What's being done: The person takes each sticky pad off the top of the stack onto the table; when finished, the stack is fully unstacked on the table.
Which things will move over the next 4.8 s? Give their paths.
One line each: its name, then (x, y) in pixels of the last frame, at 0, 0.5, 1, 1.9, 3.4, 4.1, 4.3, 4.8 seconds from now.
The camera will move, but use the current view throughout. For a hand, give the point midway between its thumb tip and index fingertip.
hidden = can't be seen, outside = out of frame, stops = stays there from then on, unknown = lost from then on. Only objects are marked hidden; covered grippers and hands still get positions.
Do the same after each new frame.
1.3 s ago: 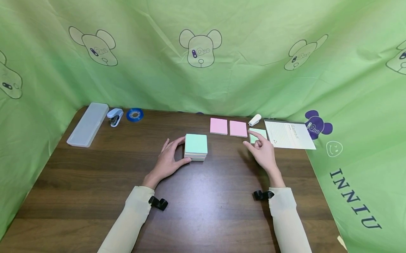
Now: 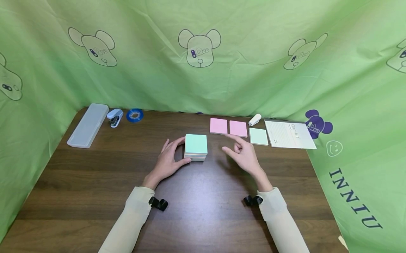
right hand: (227, 142) (216, 147) (207, 147) (205, 146) (206, 149) stops

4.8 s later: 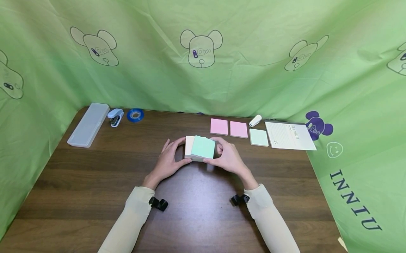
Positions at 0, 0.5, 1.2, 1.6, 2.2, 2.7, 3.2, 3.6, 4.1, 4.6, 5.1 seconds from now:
mint green sticky pad: (203, 148) (210, 146) (218, 144) stops
right hand: (209, 151) (215, 149) (223, 147) stops

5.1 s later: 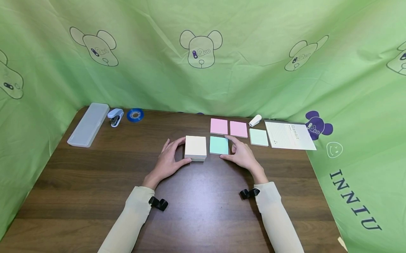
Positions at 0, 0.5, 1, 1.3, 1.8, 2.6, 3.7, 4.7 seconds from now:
right hand: (225, 146) (225, 146) (225, 146) (224, 145) (222, 145) (215, 145) (205, 147) (209, 150)

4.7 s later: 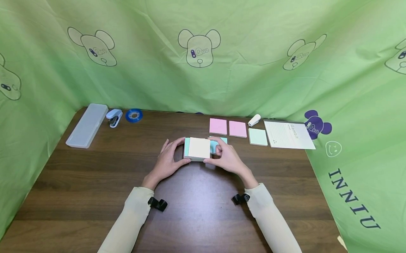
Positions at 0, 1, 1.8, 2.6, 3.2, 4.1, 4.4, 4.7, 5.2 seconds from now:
cream sticky pad: (199, 148) (200, 148) (200, 148) (207, 149) (214, 149) (227, 147) (234, 147) (236, 146) (240, 147)
right hand: (208, 150) (207, 151) (207, 151) (213, 151) (221, 151) (235, 150) (240, 149) (243, 148) (246, 149)

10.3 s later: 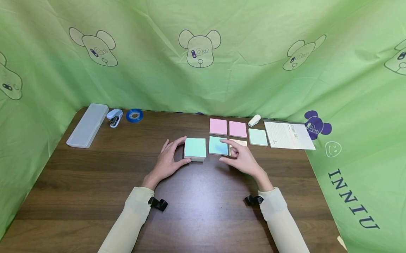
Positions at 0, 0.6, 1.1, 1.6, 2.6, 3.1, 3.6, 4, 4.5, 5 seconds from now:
right hand: (223, 151) (213, 152) (207, 149) (204, 148) (204, 149) (204, 150) (206, 150) (207, 152) stops

